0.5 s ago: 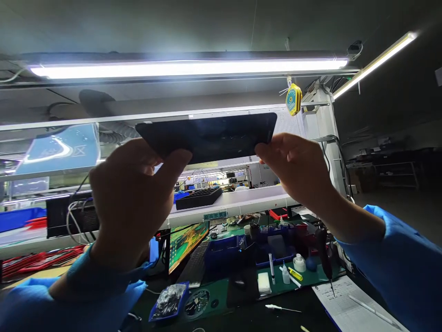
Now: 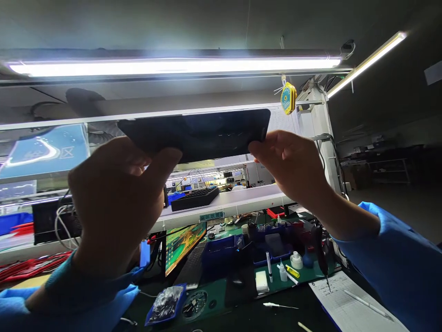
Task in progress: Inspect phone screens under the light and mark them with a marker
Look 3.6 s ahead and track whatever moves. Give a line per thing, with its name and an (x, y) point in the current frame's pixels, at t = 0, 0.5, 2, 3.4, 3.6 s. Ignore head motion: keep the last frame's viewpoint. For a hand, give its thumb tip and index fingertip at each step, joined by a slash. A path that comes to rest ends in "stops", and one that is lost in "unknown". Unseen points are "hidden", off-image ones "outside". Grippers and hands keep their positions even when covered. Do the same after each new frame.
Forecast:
black phone screen with white label: (197, 135) (230, 143) (198, 124) (218, 143) (216, 147)
right hand: (238, 141)/(250, 153) (246, 135)/(252, 136) (244, 136)/(253, 141) (233, 123)/(238, 126) (231, 128)/(237, 131)

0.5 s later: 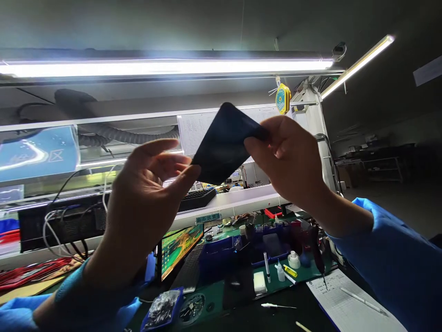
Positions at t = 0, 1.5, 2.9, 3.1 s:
black phone screen with white label: (224, 145) (191, 126) (212, 144) (211, 148)
right hand: (237, 137)/(244, 138) (236, 138)/(246, 143) (223, 125)/(229, 129) (222, 130)/(229, 133)

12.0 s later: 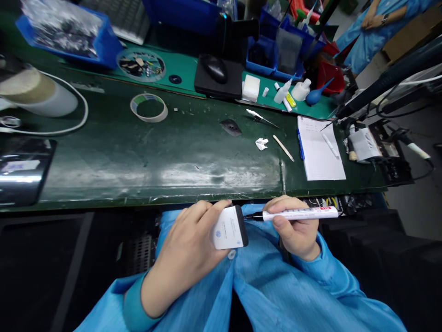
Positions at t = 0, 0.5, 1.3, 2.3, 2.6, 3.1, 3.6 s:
white marker pen with black tip: (295, 214) (297, 217) (299, 221) (300, 227) (300, 230) (302, 232) (298, 235)
right hand: (270, 218)/(266, 212) (271, 221)/(266, 216) (271, 226)/(268, 221) (271, 233)/(268, 231) (274, 238)/(269, 238) (276, 242)/(269, 238) (270, 244)/(265, 243)

